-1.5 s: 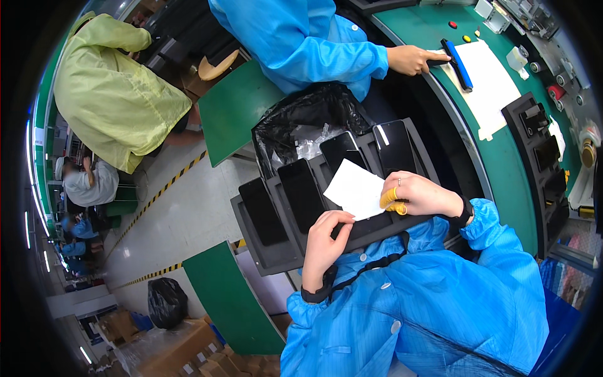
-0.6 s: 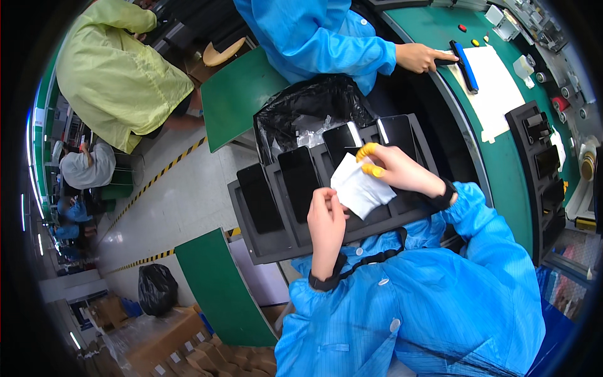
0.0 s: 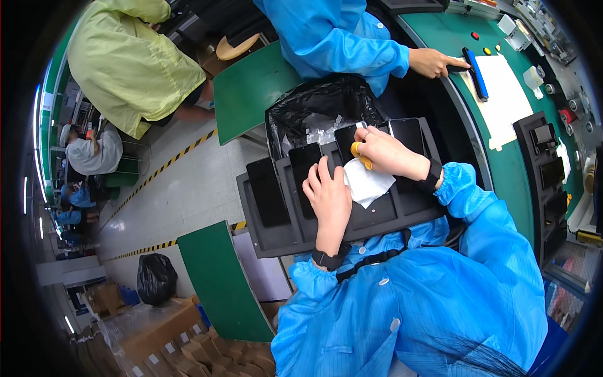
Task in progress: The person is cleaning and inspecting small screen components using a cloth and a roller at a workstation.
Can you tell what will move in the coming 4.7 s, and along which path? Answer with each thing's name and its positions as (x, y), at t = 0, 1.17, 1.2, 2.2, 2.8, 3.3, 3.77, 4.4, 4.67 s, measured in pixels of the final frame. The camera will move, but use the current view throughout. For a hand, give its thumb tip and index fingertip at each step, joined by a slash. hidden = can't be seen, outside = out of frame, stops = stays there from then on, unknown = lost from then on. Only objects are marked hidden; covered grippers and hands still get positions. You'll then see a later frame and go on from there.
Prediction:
white cleaning cloth: (367, 182) (363, 173) (362, 173) (397, 198) (538, 244) (547, 71) (549, 70) (540, 75) (538, 71)
left hand: (342, 186)/(338, 172) (341, 178)/(338, 167) (342, 178)/(338, 168) (392, 202)/(389, 192) (428, 209)/(424, 203) (433, 199)/(429, 195) (438, 197)/(434, 193) (432, 200)/(429, 192) (423, 197)/(419, 189)
right hand: (366, 158)/(359, 153) (388, 160)/(376, 151) (385, 161)/(374, 151) (402, 201)/(393, 170) (546, 237)/(546, 226) (549, 75)/(549, 71) (549, 73)/(548, 66) (542, 86)/(540, 74) (544, 83)/(541, 72)

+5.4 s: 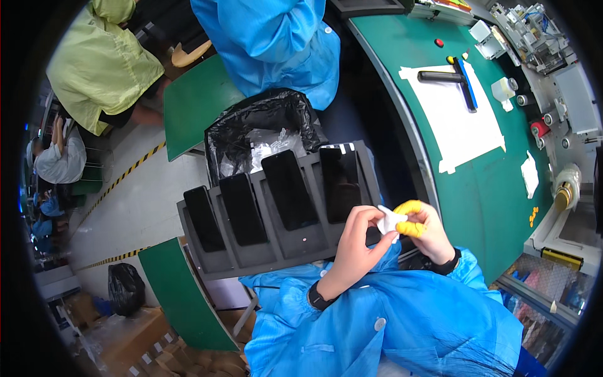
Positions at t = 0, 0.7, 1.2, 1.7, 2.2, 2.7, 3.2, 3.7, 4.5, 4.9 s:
white cleaning cloth: (390, 221) (331, 175) (337, 141) (333, 208) (355, 136) (310, 177) (284, 192) (284, 215) (295, 170) (289, 143)
black foam tray with four screens: (278, 212) (284, 212) (284, 216) (284, 215) (285, 216) (284, 214) (288, 216) (287, 218) (288, 217) (293, 217)
left hand: (391, 234)/(384, 215) (334, 250)/(333, 247) (331, 250)/(332, 247) (331, 249)/(331, 247) (331, 250)/(330, 247) (325, 254)/(325, 251) (320, 255)/(318, 253) stops
right hand: (403, 223)/(399, 211) (345, 182)/(341, 176) (351, 170)/(341, 166) (348, 205)/(341, 200) (363, 153)/(359, 149) (331, 185)/(318, 180) (299, 194)/(295, 190) (301, 215)/(295, 210) (310, 166)/(302, 164) (300, 152)/(294, 149)

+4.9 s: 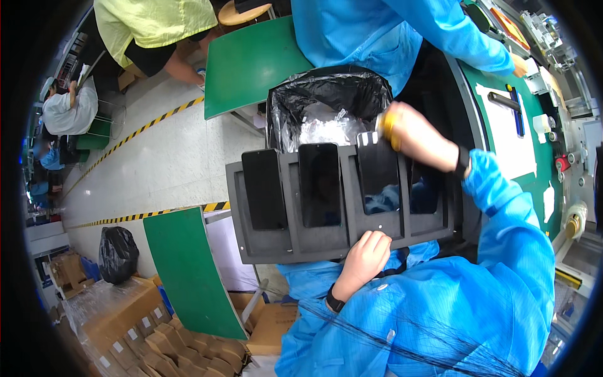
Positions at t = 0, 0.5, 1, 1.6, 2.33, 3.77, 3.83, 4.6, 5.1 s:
white cleaning cloth: (381, 123) (324, 176) (323, 167) (303, 192) (269, 166) (275, 144) (272, 172) (260, 209) (259, 190)
black foam tray with four screens: (347, 203) (337, 204) (336, 205) (340, 206) (333, 201) stops
left hand: (387, 245)/(388, 241) (366, 254)/(365, 250) stops
right hand: (390, 135)/(385, 131) (339, 183)/(336, 177) (338, 177)/(333, 171) (317, 195)/(315, 189) (283, 174)/(276, 170) (284, 155)/(274, 150) (286, 180)/(277, 175) (272, 202)/(268, 198) (273, 200)/(269, 195)

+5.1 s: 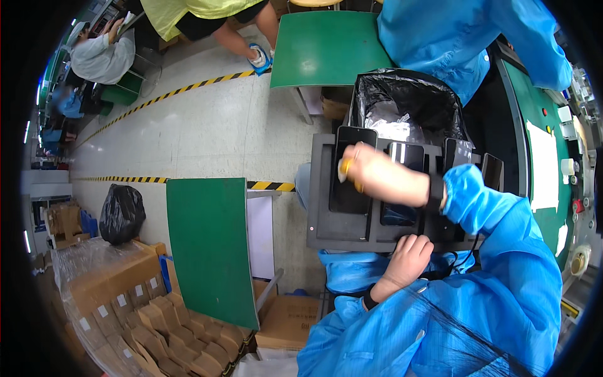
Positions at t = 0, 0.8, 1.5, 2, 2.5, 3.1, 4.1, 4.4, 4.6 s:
white cleaning cloth: (342, 170) (344, 233) (493, 209) (516, 307) (512, 314) (515, 281) hidden hidden hidden
black foam tray with four screens: (410, 196) (411, 197) (429, 201) (526, 252) (539, 258) (549, 251) stops
black phone screen: hidden hidden hidden hidden hidden (432, 208) (413, 196) (415, 186) (413, 179)
black phone screen: hidden hidden hidden hidden (465, 214) (465, 214) (477, 196) (487, 193) (489, 192)
left hand: (428, 252)/(429, 248) (424, 253)/(427, 243) (306, 239)/(297, 212) (466, 202)/(487, 167) (541, 192)/(547, 185) (488, 246)/(495, 232) (406, 205)/(384, 177) (405, 196)/(384, 167) (391, 187)/(370, 161)
right hand: (355, 183)/(352, 178) (363, 232)/(353, 229) (497, 210)/(493, 201) (518, 306)/(521, 300) (514, 314)/(516, 313) (520, 280)/(522, 274) (466, 210)/(473, 202) (479, 205)/(484, 203) (481, 206)/(484, 204)

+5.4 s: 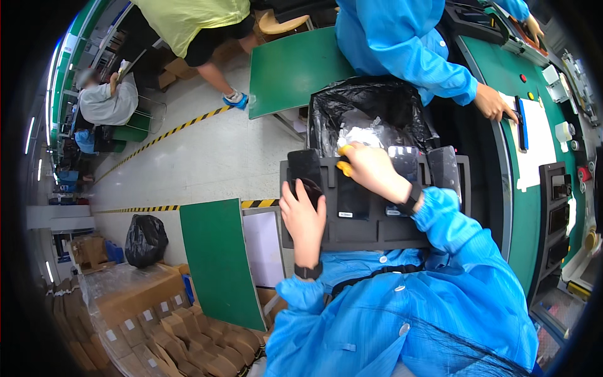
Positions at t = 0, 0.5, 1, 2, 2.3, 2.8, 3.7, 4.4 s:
clear protective films: hidden hidden hidden (394, 179) (442, 203) (410, 186) (440, 207) (399, 132)
left hand: (320, 199)/(298, 180) (331, 259)/(315, 256) (371, 222)/(364, 206) (404, 228)/(398, 210) (423, 252)/(419, 253) (407, 229)/(408, 223) (439, 219)/(436, 186) (377, 137)/(373, 122)
right hand: (343, 165)/(347, 155) (336, 251)/(333, 245) (370, 160)/(377, 153) (418, 188)/(419, 181) (444, 175)/(445, 171) (417, 161)/(420, 156) (461, 226)/(459, 217) (424, 137)/(427, 119)

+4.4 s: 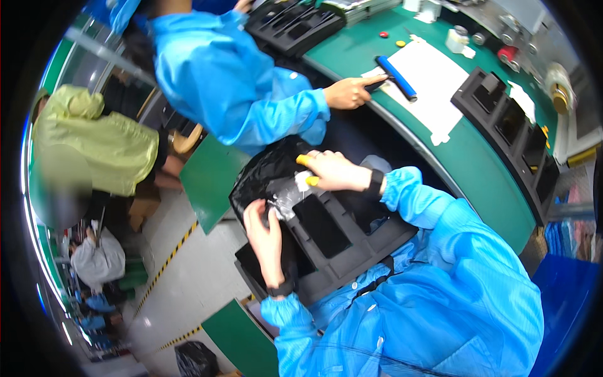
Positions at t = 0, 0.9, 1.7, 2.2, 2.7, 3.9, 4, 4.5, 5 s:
white cleaning cloth: hidden hidden hidden hidden (510, 95) (504, 189) (508, 185) (502, 196) (498, 194)
white cleaning cloth: hidden hidden hidden hidden hidden (503, 182) (507, 176) (511, 112) (528, 91)
left hand: (271, 214)/(261, 205) (379, 211)/(372, 195) (384, 215)/(376, 198) (385, 214)/(376, 198) (386, 212)/(378, 195) (503, 173)/(503, 169) (506, 169)/(506, 165) (505, 96)/(500, 89) (505, 142)/(502, 136)
right hand: (309, 181)/(304, 164) (511, 108)/(512, 102) (514, 104)/(513, 101) (514, 102)/(513, 99) (518, 101)/(517, 99) (508, 174)/(500, 170) (510, 173)/(503, 169) (507, 184)/(505, 178) (505, 181)/(501, 175)

